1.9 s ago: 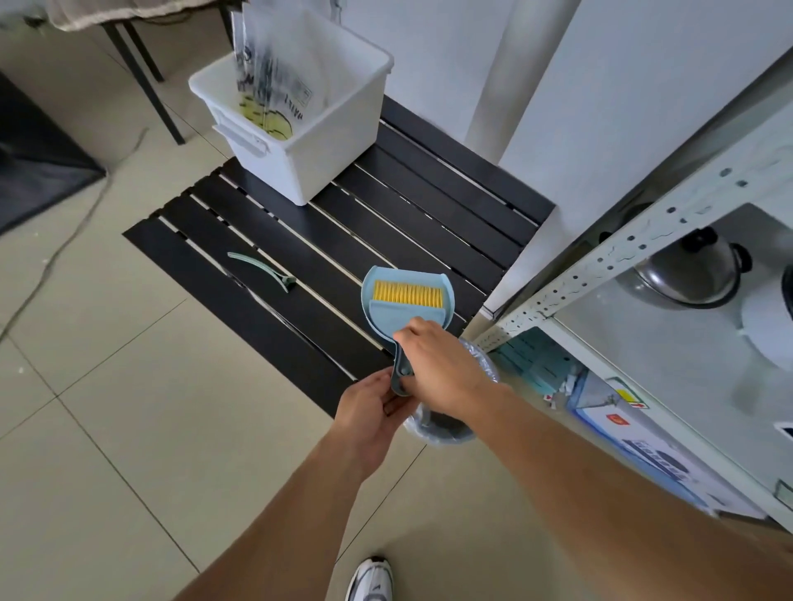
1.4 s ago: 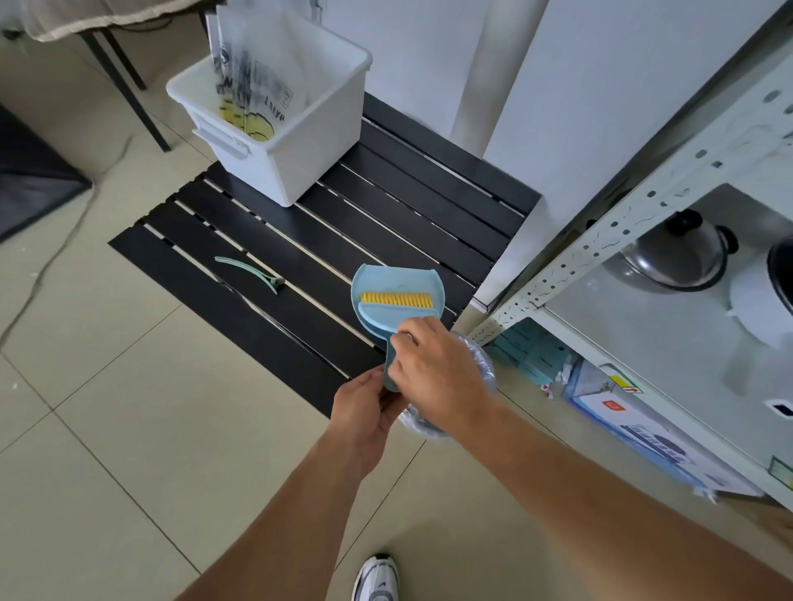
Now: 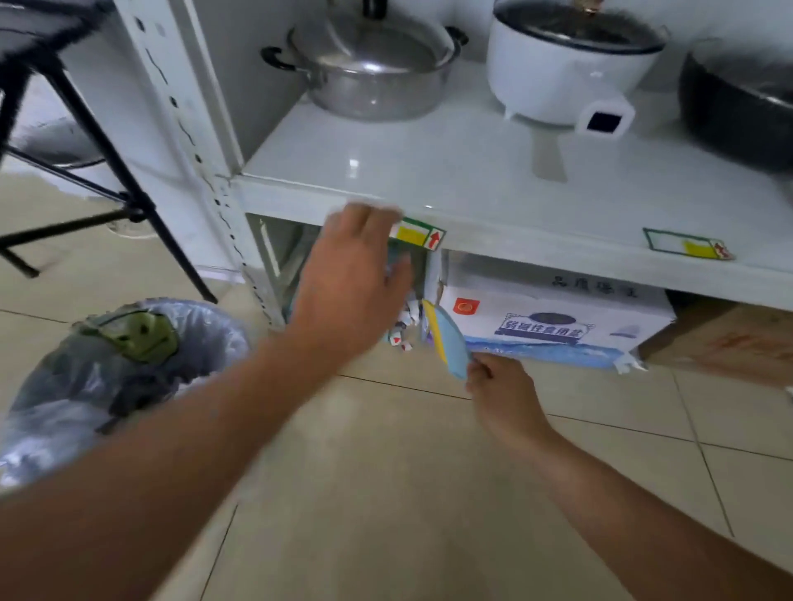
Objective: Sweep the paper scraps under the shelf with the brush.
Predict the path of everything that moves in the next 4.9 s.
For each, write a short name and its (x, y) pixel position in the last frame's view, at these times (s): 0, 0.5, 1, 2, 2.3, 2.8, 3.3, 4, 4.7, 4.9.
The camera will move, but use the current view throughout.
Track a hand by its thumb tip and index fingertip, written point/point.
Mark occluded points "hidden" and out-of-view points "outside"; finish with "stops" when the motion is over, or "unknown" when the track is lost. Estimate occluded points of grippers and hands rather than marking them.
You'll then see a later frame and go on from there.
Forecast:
small blue brush with yellow bristles: (446, 340) (419, 305) (401, 283) (402, 331) (393, 352) (467, 431) (604, 411) (669, 321) (661, 316) hidden
bunch of white paper scraps: (403, 330) (403, 330) (403, 330) (394, 390) (405, 420) (463, 486) (461, 478) stops
small paper scrap with red mark: hidden (391, 337) (391, 337) (388, 404) (420, 515) (420, 515) (420, 515) hidden hidden hidden
left hand: (402, 254)/(395, 217) (425, 210)/(453, 194) (413, 202)/(452, 192) (416, 205)/(452, 197) (416, 203)/(452, 194) (422, 206)/(453, 197) (614, 255)/(635, 241) (790, 275)/outside stops

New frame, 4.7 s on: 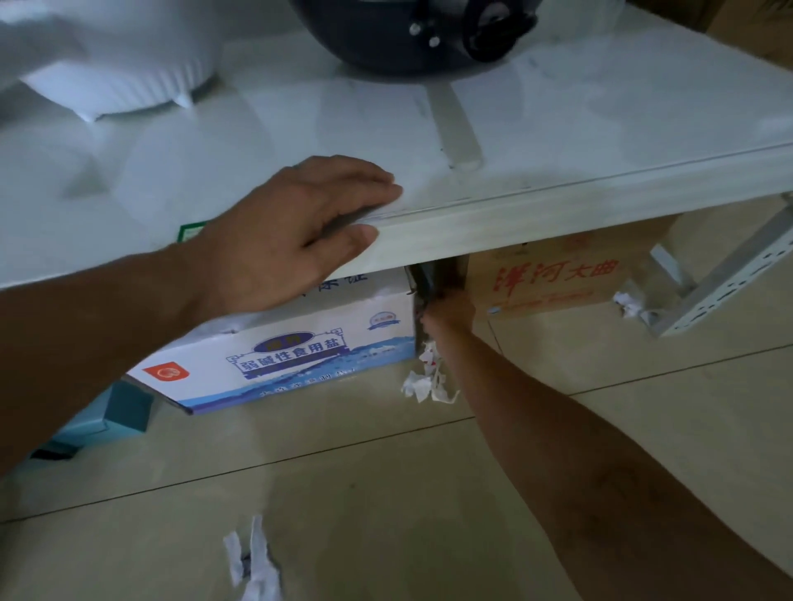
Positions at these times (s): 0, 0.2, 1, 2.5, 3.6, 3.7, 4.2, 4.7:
small blue brush with yellow bristles: (428, 283) hidden hidden (407, 462) (672, 271) (659, 272) (679, 277) (672, 289)
left hand: (371, 225)/(397, 182) (371, 223)/(395, 182) (393, 223)/(417, 181) (371, 229)/(395, 191) (687, 165)/(692, 134) (689, 162)/(689, 133) (678, 163)/(693, 137) (689, 152)/(690, 135)
right hand: (432, 299)/(429, 304) (434, 301)/(440, 301) (448, 298)/(453, 298) (440, 479)/(442, 481) (684, 293)/(665, 303) (668, 287)/(654, 298) (700, 306)/(678, 320) (701, 309)/(678, 327)

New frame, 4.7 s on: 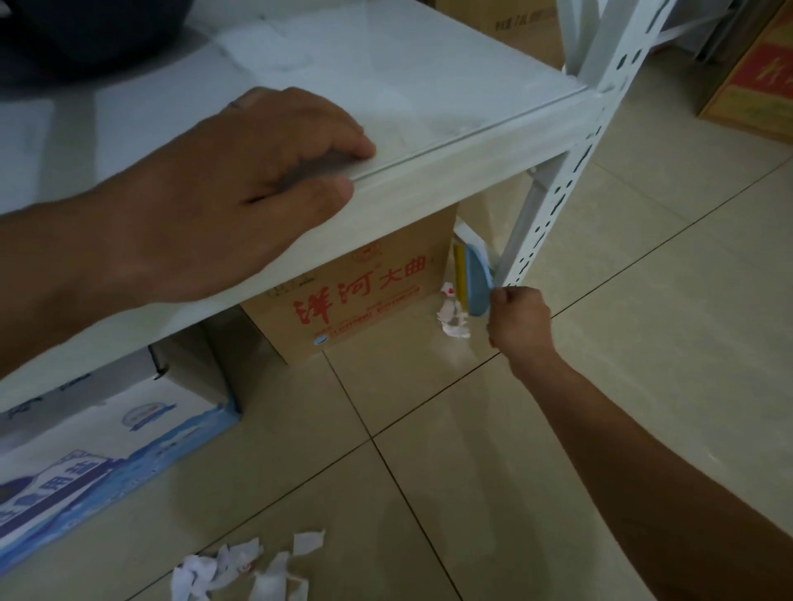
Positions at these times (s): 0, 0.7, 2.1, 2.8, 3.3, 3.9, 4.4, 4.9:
small blue brush with yellow bristles: (472, 278) (463, 283) (366, 510) (290, 593) outside outside outside outside
bunch of white paper scraps: (245, 571) (245, 571) (245, 571) outside outside outside stops
left hand: (340, 169)/(366, 136) (343, 160)/(370, 137) (342, 187)/(358, 155) outside outside outside outside outside
right hand: (499, 293)/(486, 314) (483, 290)/(478, 309) (381, 579)/(396, 571) outside/(322, 599) outside outside outside outside

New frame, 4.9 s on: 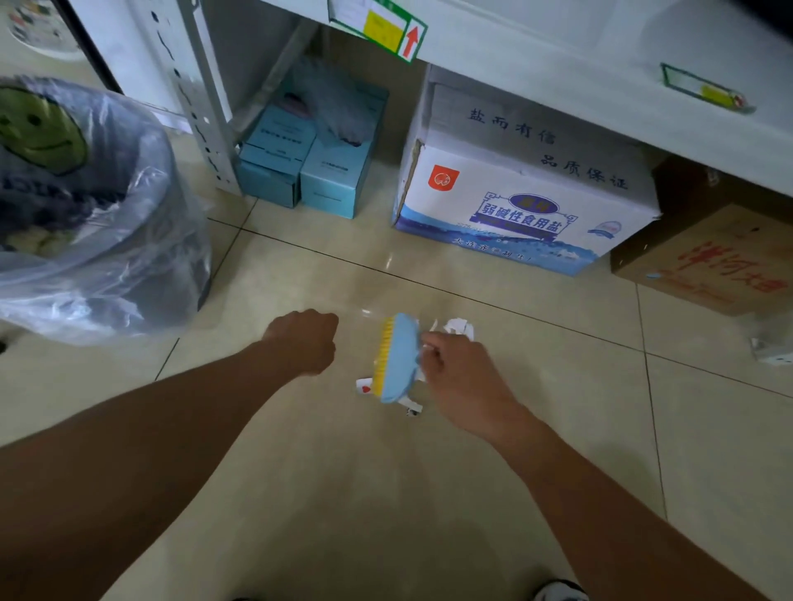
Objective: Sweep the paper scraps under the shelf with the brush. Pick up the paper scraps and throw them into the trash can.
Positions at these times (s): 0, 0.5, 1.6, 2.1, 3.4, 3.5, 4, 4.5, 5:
small blue brush with yellow bristles: (398, 358) (438, 353) (557, 381) stops
bunch of white paper scraps: (449, 335) (463, 377) (450, 365) (438, 361) (389, 270) (338, 238) (40, 127) (83, 217) (83, 217)
small paper scrap with red mark: (364, 387) (364, 387) (364, 387) (415, 379) (437, 373) stops
left hand: (327, 334)/(327, 331) (315, 339)/(317, 339) (408, 409)/(418, 316) (417, 398)/(430, 324) (374, 291)/(366, 289) (323, 265)/(315, 256) (21, 177)/outside outside/(18, 161) (365, 334)/(370, 319)
right hand: (431, 351)/(428, 373) (480, 332)/(465, 347) (544, 422)/(563, 383) (457, 394)/(454, 327) (379, 287)/(410, 292) (329, 259)/(351, 266) (23, 155)/(34, 137) (85, 148)/(62, 148) (443, 332)/(434, 335)

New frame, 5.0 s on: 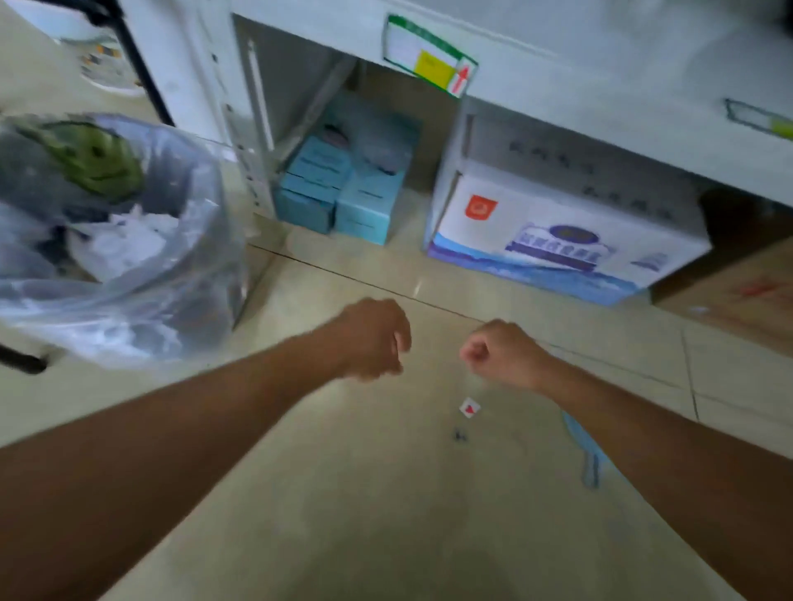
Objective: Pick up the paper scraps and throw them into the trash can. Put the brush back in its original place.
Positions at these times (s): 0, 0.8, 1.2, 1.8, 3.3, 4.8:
small blue brush with yellow bristles: (585, 440) (585, 440) (585, 440) hidden (596, 421) (280, 58)
small paper scrap with red mark: (470, 408) (476, 415) (488, 360) (136, 157) hidden hidden
small paper scrap with dark print: (460, 435) (465, 424) (447, 365) (60, 141) hidden hidden
left hand: (400, 367)/(404, 351) (468, 421)/(466, 414) (442, 362)/(434, 369) (64, 140)/(61, 167) (551, 430)/(544, 429) (183, 33)/(226, 88)
right hand: (477, 364)/(468, 367) (469, 413)/(474, 407) (485, 366)/(485, 366) (135, 156)/(148, 155) (594, 463)/(606, 468) (263, 125)/(282, 116)

